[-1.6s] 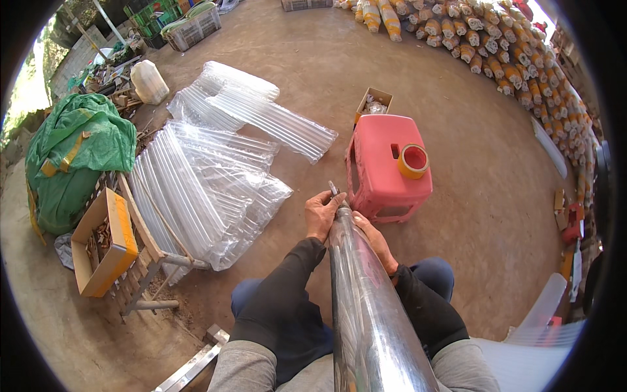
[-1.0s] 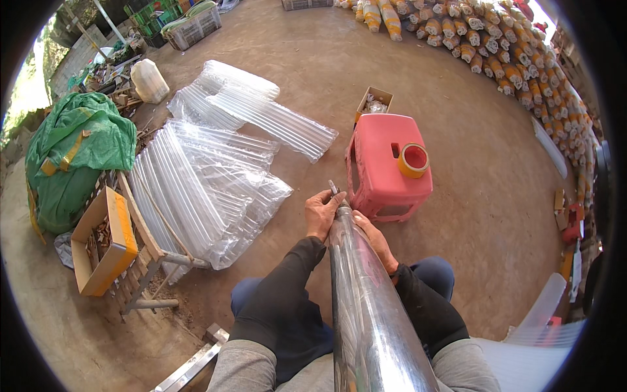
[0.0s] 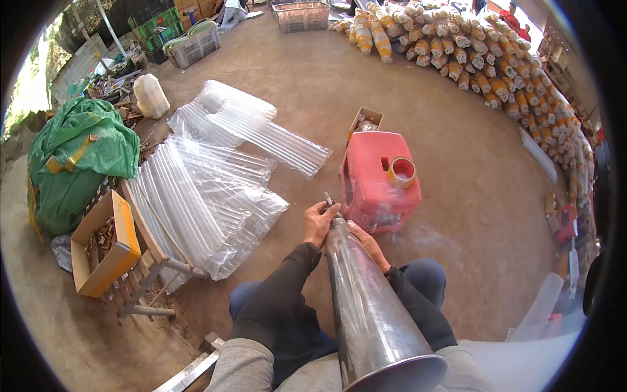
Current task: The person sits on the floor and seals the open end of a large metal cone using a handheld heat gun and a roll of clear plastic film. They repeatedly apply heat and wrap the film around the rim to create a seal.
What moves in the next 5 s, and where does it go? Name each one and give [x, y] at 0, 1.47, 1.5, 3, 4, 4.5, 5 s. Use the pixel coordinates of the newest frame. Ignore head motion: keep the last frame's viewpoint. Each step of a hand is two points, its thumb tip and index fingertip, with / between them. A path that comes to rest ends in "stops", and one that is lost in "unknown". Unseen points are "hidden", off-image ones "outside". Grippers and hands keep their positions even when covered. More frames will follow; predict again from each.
left hand: [339, 205]/[338, 207] [330, 203]/[323, 203] [329, 203]/[323, 202] [334, 205]/[325, 209] stops

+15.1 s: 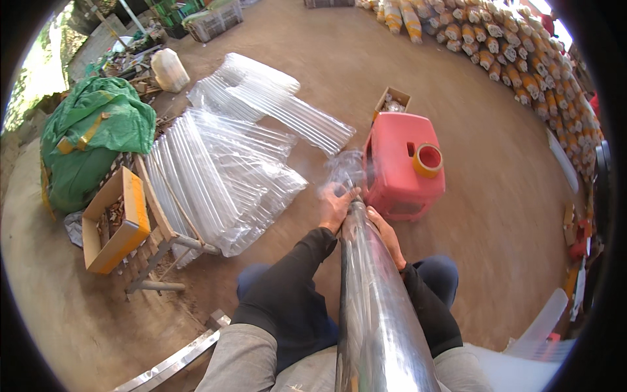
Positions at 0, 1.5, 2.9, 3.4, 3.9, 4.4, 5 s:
large shiny metal tube (water pipe): [376, 297] [347, 283] [351, 296] [354, 296] [363, 298] [386, 288] [405, 298]
black smartphone: hidden hidden hidden [194, 322] [207, 267] [241, 231] [285, 217]
left hand: [358, 190]/[347, 192] [287, 357]/[286, 355] [285, 374]/[258, 348] [218, 332]/[207, 317] [196, 307]/[224, 231] [207, 262]/[273, 193] [255, 258]/[316, 188]
right hand: [371, 213]/[359, 207] [369, 210]/[360, 208] [371, 211]/[362, 205] [370, 213]/[361, 208] [371, 215]/[363, 214] [374, 214]/[365, 212] [377, 219]/[370, 216]

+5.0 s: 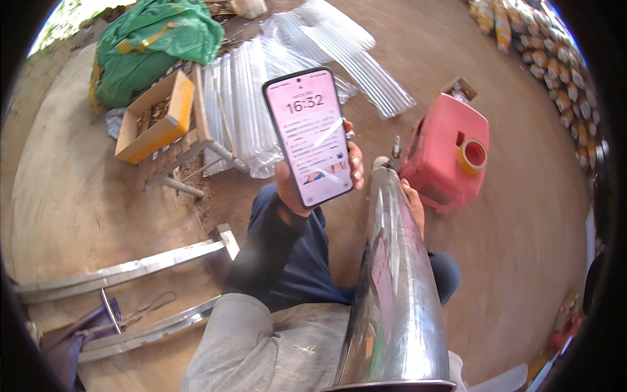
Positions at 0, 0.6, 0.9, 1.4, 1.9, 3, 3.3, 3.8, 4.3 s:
large shiny metal tube (water pipe): [397, 276] [396, 284] [405, 282] [419, 274] [419, 269] [409, 278] [391, 281] [373, 263] [359, 262]
black smartphone: [310, 137] [321, 114] [259, 186] [255, 293] hidden hidden hidden hidden hidden
left hand: [268, 165]/[348, 123] [273, 114]/[343, 112] [236, 200]/[271, 192] [246, 310]/[260, 287] [288, 289]/[288, 260] [307, 259]/[308, 256] [362, 155]/[352, 158] [375, 154]/[364, 161] [372, 152]/[360, 160]
right hand: [401, 187]/[396, 181] [405, 190]/[400, 184] [408, 189]/[403, 185] [410, 185]/[403, 182] [411, 182]/[400, 180] [413, 192]/[406, 180] [394, 187]/[387, 174] [382, 180]/[374, 170] [376, 181]/[370, 169]

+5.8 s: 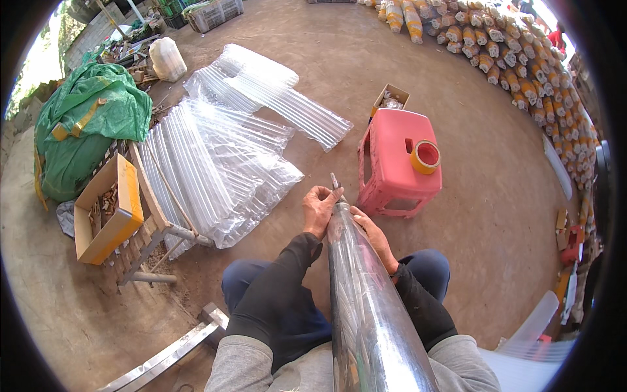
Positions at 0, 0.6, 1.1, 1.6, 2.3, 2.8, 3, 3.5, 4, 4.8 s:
large shiny metal tube (water pipe): [367, 297] [368, 296] [370, 293] [373, 292] [344, 294] [329, 284] [328, 283] [334, 289] [351, 295] [371, 294]

